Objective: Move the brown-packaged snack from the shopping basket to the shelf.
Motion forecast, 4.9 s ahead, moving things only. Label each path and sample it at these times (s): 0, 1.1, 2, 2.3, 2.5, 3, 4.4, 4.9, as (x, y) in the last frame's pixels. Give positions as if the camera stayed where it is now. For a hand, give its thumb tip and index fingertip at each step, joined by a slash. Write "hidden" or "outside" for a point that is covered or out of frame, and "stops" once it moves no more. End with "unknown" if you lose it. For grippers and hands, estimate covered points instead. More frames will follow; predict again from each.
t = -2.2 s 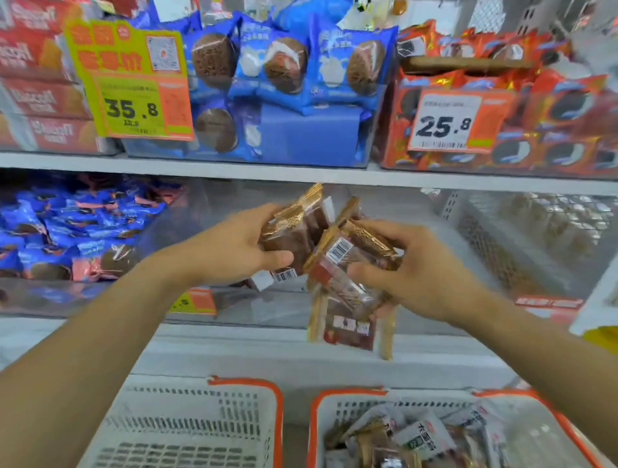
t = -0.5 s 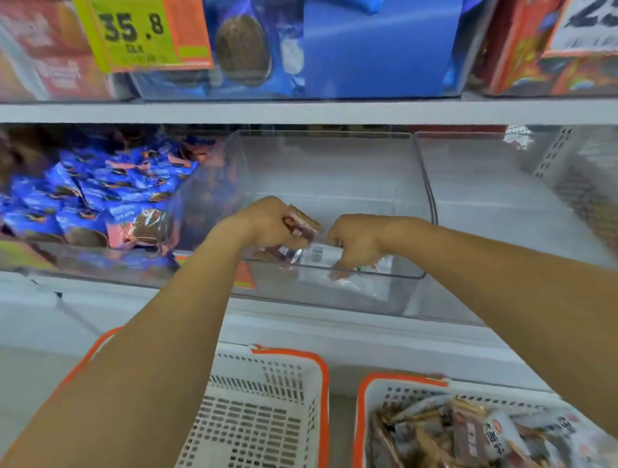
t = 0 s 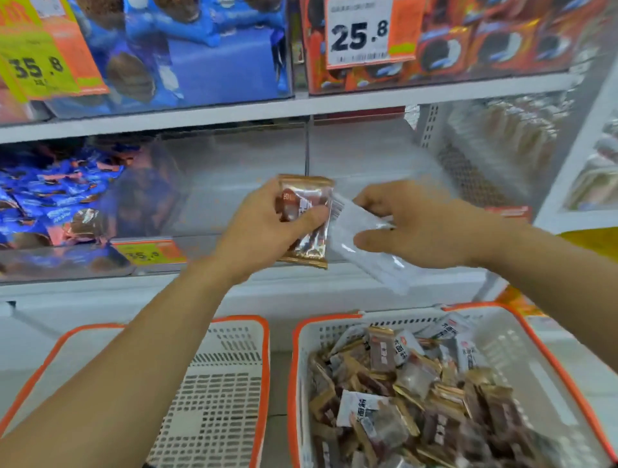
brown snack packet: (305, 220) (385, 435) hidden hidden hidden hidden hidden hidden
white snack packet: hidden hidden (389, 440) (371, 419) (361, 387) (350, 373) (210, 325) (145, 452)
bunch of white snack packets: hidden hidden outside (418, 441) (407, 414) (404, 357) (237, 334) (203, 423)
left hand: (328, 207)/(321, 192) (376, 450)/(366, 427) outside/(391, 460) (393, 459)/(378, 446) (384, 427)/(372, 421) (378, 412)/(381, 401) (229, 358)/(226, 345) (311, 374)/(312, 369)
right hand: (352, 242)/(351, 229) outside/(413, 440) outside (431, 455)/(441, 451) (420, 439)/(416, 425) (421, 363)/(429, 365) (242, 375)/(239, 359) (375, 343)/(380, 351)

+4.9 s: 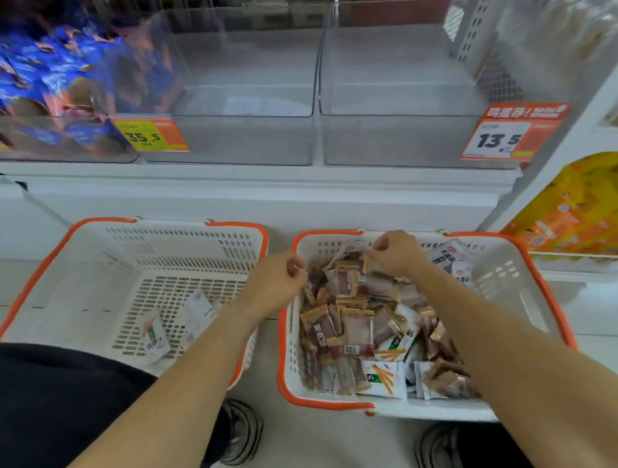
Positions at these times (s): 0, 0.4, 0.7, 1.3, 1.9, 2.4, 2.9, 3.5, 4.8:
bunch of white snack packets: hidden hidden (407, 262) (410, 281) (414, 281) (424, 286) (399, 227) (286, 280) (178, 315)
white snack packet: (448, 255) (448, 255) (445, 251) (451, 269) (439, 262) (446, 280) (460, 233) (325, 231) hidden
left hand: (304, 268)/(305, 265) (396, 275)/(389, 259) (404, 265)/(393, 256) (411, 283)/(410, 266) (425, 273)/(418, 257) (438, 282)/(445, 266) (420, 219)/(416, 216) (313, 226)/(306, 229) (376, 376)/(379, 338)
right hand: (371, 254)/(374, 261) (453, 272)/(483, 274) (427, 246)/(461, 254) (436, 274)/(450, 267) (435, 294)/(440, 272) (436, 292)/(434, 274) (458, 227)/(459, 223) (329, 204)/(324, 216) (404, 378)/(395, 328)

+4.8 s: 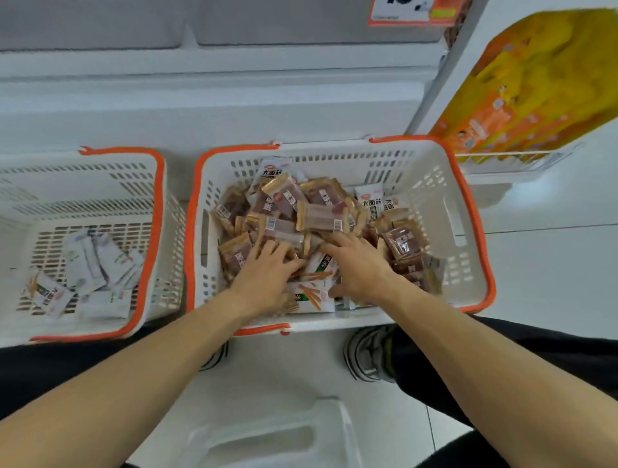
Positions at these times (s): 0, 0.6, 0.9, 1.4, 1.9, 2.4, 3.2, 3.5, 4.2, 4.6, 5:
bunch of white snack packets: (309, 296) (309, 296) (297, 291) (256, 252) (243, 266) (247, 258) (213, 230) (105, 218) (86, 276) stops
bunch of white snack packets: hidden hidden hidden (285, 299) (276, 299) (310, 290) (261, 223) (191, 200) (122, 275) stops
left hand: (300, 296)/(304, 259) (303, 304)/(297, 275) (301, 308)/(290, 272) (271, 242)/(267, 236) (256, 261)/(242, 262) (256, 244)/(254, 247) (227, 209)/(230, 207) (103, 185)/(98, 182) (86, 229)/(88, 230) (266, 248)/(263, 232) (315, 241)/(301, 200)
right hand: (327, 294)/(320, 248) (316, 291)/(333, 265) (309, 306)/(310, 270) (297, 268)/(301, 246) (275, 299)/(296, 282) (307, 285)/(321, 280) (265, 238)/(261, 210) (180, 225)/(187, 199) (172, 212)/(164, 203) (321, 218)/(331, 199) (344, 257)/(347, 216)

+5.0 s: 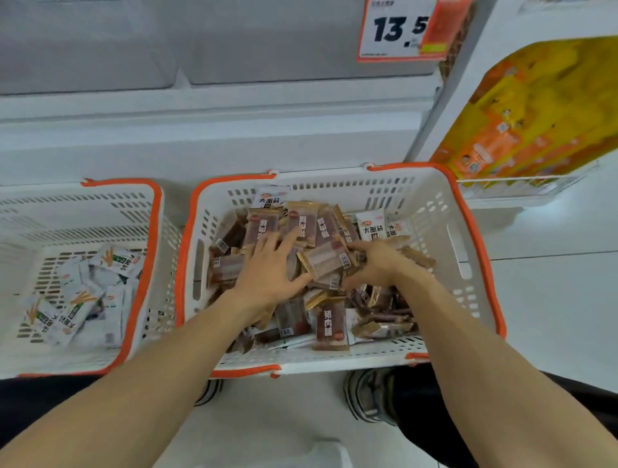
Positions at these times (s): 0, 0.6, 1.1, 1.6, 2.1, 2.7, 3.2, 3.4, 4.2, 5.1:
bunch of white snack packets: (270, 199) (270, 199) (270, 199) (290, 205) (321, 200) (272, 184) outside (68, 315) hidden hidden
bunch of white snack packets: (371, 226) (371, 226) (371, 226) (373, 221) (362, 213) (338, 180) (75, 250) (118, 304) hidden hidden
white snack packet: hidden hidden hidden hidden hidden hidden hidden hidden (298, 248) (315, 230)
left hand: (312, 272)/(298, 229) (303, 256)/(292, 246) (279, 227)/(252, 205) (289, 226)/(282, 217) (313, 215)/(306, 216) (265, 186)/(265, 187) (19, 254)/(2, 258) (68, 264)/(65, 261) (290, 274)/(288, 246) (286, 233)/(278, 214)
right hand: (343, 289)/(347, 245) (308, 265)/(315, 221) (328, 288)/(308, 268) (363, 221)/(384, 203) (352, 219)/(360, 211) (309, 160)/(349, 165) (55, 264)/(87, 223) (193, 243)/(195, 247) (297, 248)/(307, 240) (316, 220)/(316, 230)

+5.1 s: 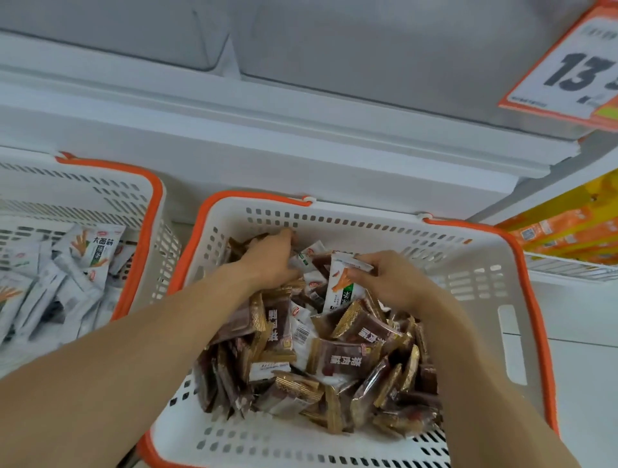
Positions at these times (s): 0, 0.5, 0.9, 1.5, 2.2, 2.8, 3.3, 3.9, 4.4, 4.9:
bunch of white snack packets: (307, 262) (307, 239) (276, 268) (209, 308) (215, 300) (211, 299) (20, 222) (60, 292) stops
white snack packet: (344, 280) (370, 272) (329, 276) (240, 347) (254, 338) (246, 323) outside hidden hidden hidden
white snack packet: hidden hidden hidden (302, 346) (354, 314) (301, 331) (2, 241) hidden hidden hidden
left hand: (304, 269)/(297, 241) (305, 241)/(303, 213) (292, 266)/(302, 257) (249, 337)/(244, 326) (262, 325)/(258, 307) (253, 321)/(256, 305) (13, 279)/outside (280, 339)/(277, 279) (294, 315)/(289, 286) (290, 315)/(279, 291)
right hand: (349, 268)/(345, 280) (383, 252)/(376, 267) (339, 247)/(335, 259) (307, 355)/(308, 337) (369, 299)/(366, 277) (323, 305)/(320, 291) (149, 295)/(153, 281) (275, 328)/(291, 273) (287, 362)/(296, 308) (330, 303)/(328, 292)

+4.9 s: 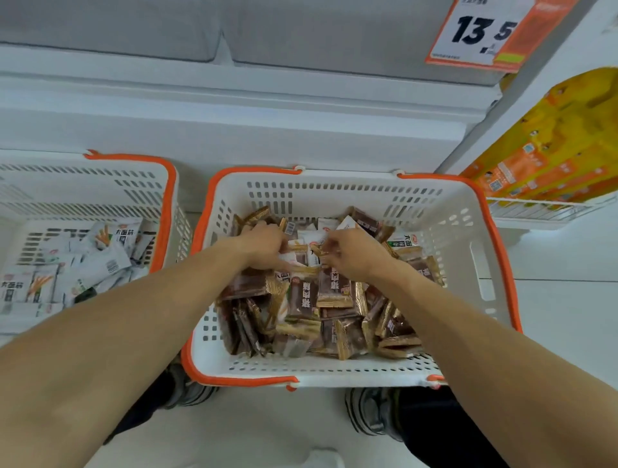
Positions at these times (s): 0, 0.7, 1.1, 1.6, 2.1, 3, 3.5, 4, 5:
bunch of white snack packets: hidden (298, 261) (299, 265) (310, 298) (288, 289) (267, 277) (261, 291) (269, 286) (271, 281)
white snack packet: hidden hidden (353, 303) (353, 303) (353, 303) (357, 284) (363, 293) (372, 303) (366, 296)
left hand: (294, 269)/(283, 253) (286, 276)/(286, 265) (290, 270)/(291, 260) (328, 290)/(318, 299) (300, 265)/(308, 273) (278, 247)/(281, 256) (268, 261)/(274, 272) (275, 255)/(283, 264) (266, 242)/(286, 246)
right hand: (327, 255)/(325, 248) (328, 319)/(337, 277) (346, 338)/(346, 298) (382, 363)/(367, 337) (345, 283)/(336, 259) (342, 282)/(344, 254) (333, 262)/(353, 265) (345, 274)/(367, 276) (328, 238)/(315, 226)

